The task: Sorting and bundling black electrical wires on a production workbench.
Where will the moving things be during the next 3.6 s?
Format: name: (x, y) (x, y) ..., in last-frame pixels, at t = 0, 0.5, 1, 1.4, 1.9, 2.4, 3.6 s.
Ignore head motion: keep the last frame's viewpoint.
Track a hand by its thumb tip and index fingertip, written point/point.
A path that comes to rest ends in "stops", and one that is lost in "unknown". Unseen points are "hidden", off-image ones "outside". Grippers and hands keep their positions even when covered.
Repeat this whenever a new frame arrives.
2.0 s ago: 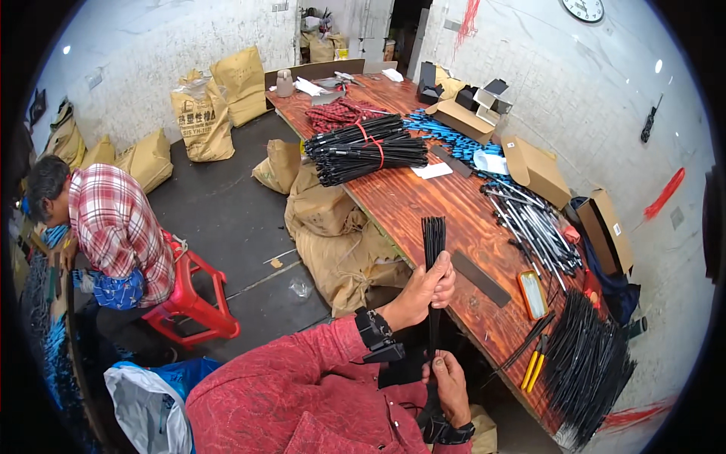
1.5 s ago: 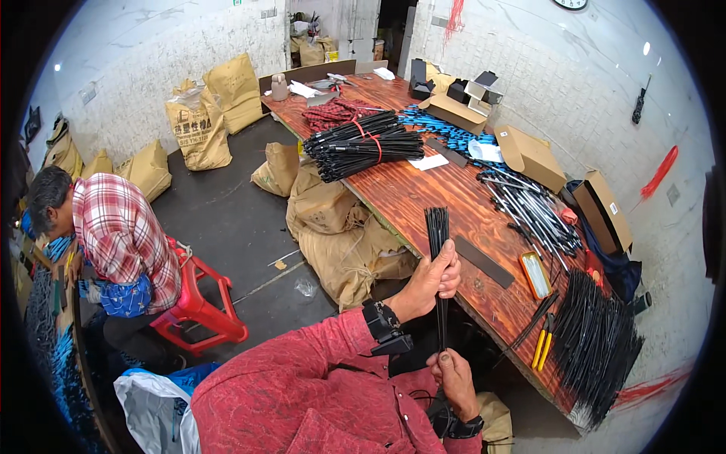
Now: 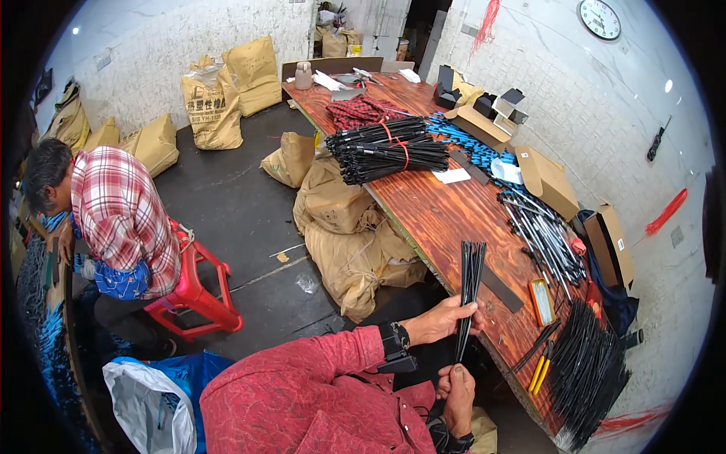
bunch of thin black wires: (467, 304) (460, 308) (430, 298) (419, 297) (458, 316) (461, 335) (465, 340)
left hand: (475, 304)/(484, 304) (469, 310)/(472, 313) (440, 305)/(443, 305) (430, 299)/(435, 298) (465, 326)/(471, 331) (469, 333)/(473, 343) (452, 337)/(454, 332)
right hand: (459, 364)/(443, 375) (434, 362)/(421, 372) (410, 359)/(402, 370) (402, 356)/(396, 365) (417, 371)/(406, 379) (430, 376)/(415, 382) (447, 383)/(434, 392)

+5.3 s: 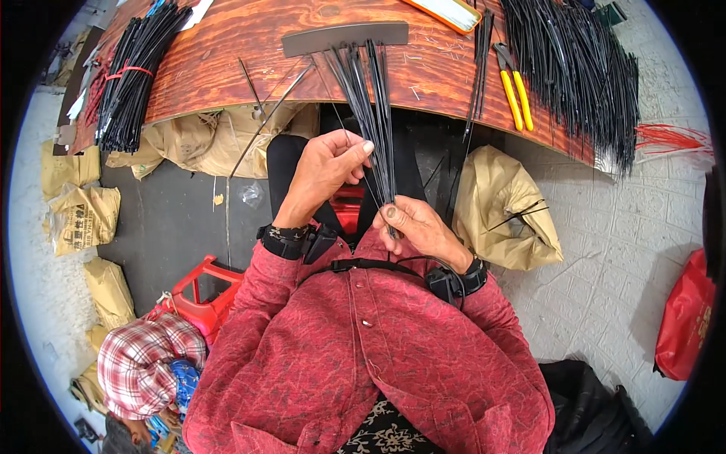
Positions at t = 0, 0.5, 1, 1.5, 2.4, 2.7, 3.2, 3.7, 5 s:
bunch of thin black wires: (374, 134) (376, 132) (378, 129) (376, 123) (339, 108) outside outside (370, 50) (351, 50)
left hand: (368, 145)/(369, 151) (364, 143)/(360, 147) (362, 134)/(364, 135) (366, 133)/(371, 131) (342, 146)/(365, 120) (319, 33)/(350, 12) outside (352, 99)/(370, 70) (334, 116)/(342, 101)
right hand: (386, 208)/(380, 226) (394, 200)/(384, 220) (397, 196)/(387, 216) (391, 204)/(384, 222) (365, 229)/(363, 234) (390, 215)/(380, 218) (419, 205)/(409, 209) (433, 176)/(417, 176) (355, 100)/(366, 97)

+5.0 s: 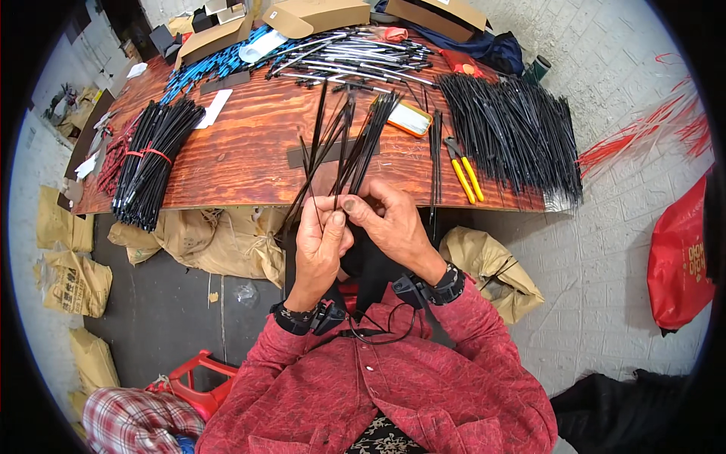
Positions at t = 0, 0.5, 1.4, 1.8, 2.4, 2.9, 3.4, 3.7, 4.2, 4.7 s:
bunch of thin black wires: (346, 165) (356, 169) (395, 139) (367, 137) (350, 145) (348, 151) (387, 130) (360, 137) (338, 144) (342, 142)
left hand: (339, 213)/(342, 202) (335, 200)/(344, 197) (242, 142)/(265, 130) (287, 142)/(300, 132) (309, 129)/(321, 123) (316, 128)/(332, 129) (201, 124)/(219, 120) (278, 128)/(295, 133) (333, 137)/(331, 138) (336, 138)/(333, 139)
right hand: (351, 201)/(358, 198) (361, 184)/(353, 189) (399, 168)/(385, 180) (375, 168)/(362, 179) (355, 177)/(350, 190) (354, 179)/(347, 192) (385, 157)/(368, 170) (362, 162)/(348, 178) (352, 178)/(348, 192) (358, 177)/(344, 188)

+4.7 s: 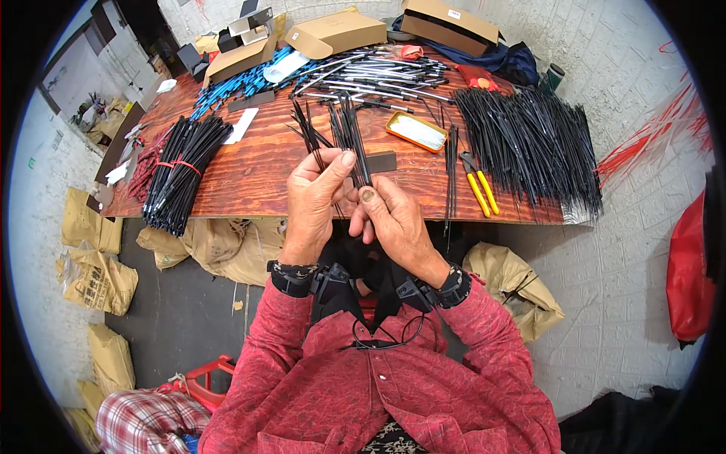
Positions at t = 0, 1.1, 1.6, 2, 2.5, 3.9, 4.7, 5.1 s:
bunch of thin black wires: (352, 157) (348, 156) (346, 155) (342, 152) (341, 146) (343, 147) (339, 152) (333, 157)
right hand: (366, 189)/(355, 200) (371, 186)/(360, 198) (375, 183)/(363, 193) (372, 187)/(364, 197) (370, 189)/(366, 198) (375, 188)/(368, 202) (383, 183)/(369, 191) (388, 185)/(378, 184)

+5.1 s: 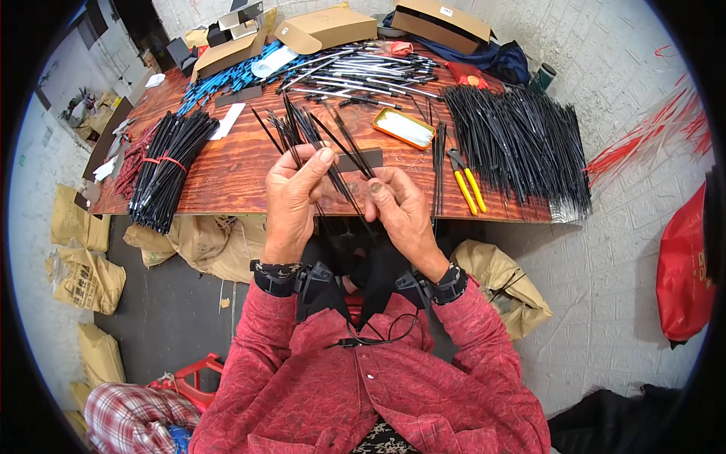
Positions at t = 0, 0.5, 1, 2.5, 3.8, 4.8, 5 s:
single thin black wire: hidden hidden (342, 144) (346, 152) (353, 152) (360, 153) (365, 156)
left hand: (324, 153)/(321, 149) (326, 151)/(320, 148) (323, 148)/(318, 145) (329, 148)/(328, 146) (325, 146)/(334, 143) (311, 138)/(332, 134) (305, 139)/(327, 135)
right hand: (374, 182)/(363, 181) (373, 183)/(371, 180) (363, 187)/(368, 184) (356, 187)/(359, 179) (357, 174)/(355, 182) (365, 170)/(363, 180) (365, 172)/(363, 182)

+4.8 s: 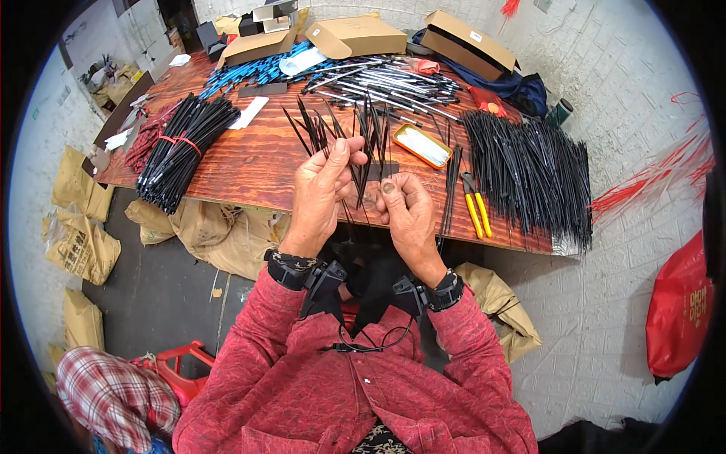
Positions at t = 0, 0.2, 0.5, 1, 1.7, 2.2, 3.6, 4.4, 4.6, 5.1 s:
bunch of thin black wires: (343, 145) (341, 147) (338, 156) (346, 176) (341, 172) (339, 162) (339, 151) (335, 169) (348, 181) (369, 183)
single thin black wire: (383, 165) (387, 167) (387, 178) (400, 197) (394, 197) (380, 185) (452, 199) hidden hidden hidden
left hand: (339, 142)/(358, 142) (334, 142)/(354, 142) (328, 148)/(350, 148) (338, 168)/(363, 166) (330, 168)/(358, 167) (348, 165)/(362, 164) (336, 149)/(339, 143) (344, 167)/(363, 177) (333, 173)/(348, 187) (302, 125)/(329, 111)
right hand: (386, 181)/(382, 190) (385, 183)/(382, 193) (385, 190)/(381, 200) (395, 215)/(389, 225) (390, 213)/(386, 222) (378, 203)/(378, 210) (460, 175)/(457, 172) (342, 207)/(334, 226) (356, 210)/(349, 234) (371, 171)/(363, 201)

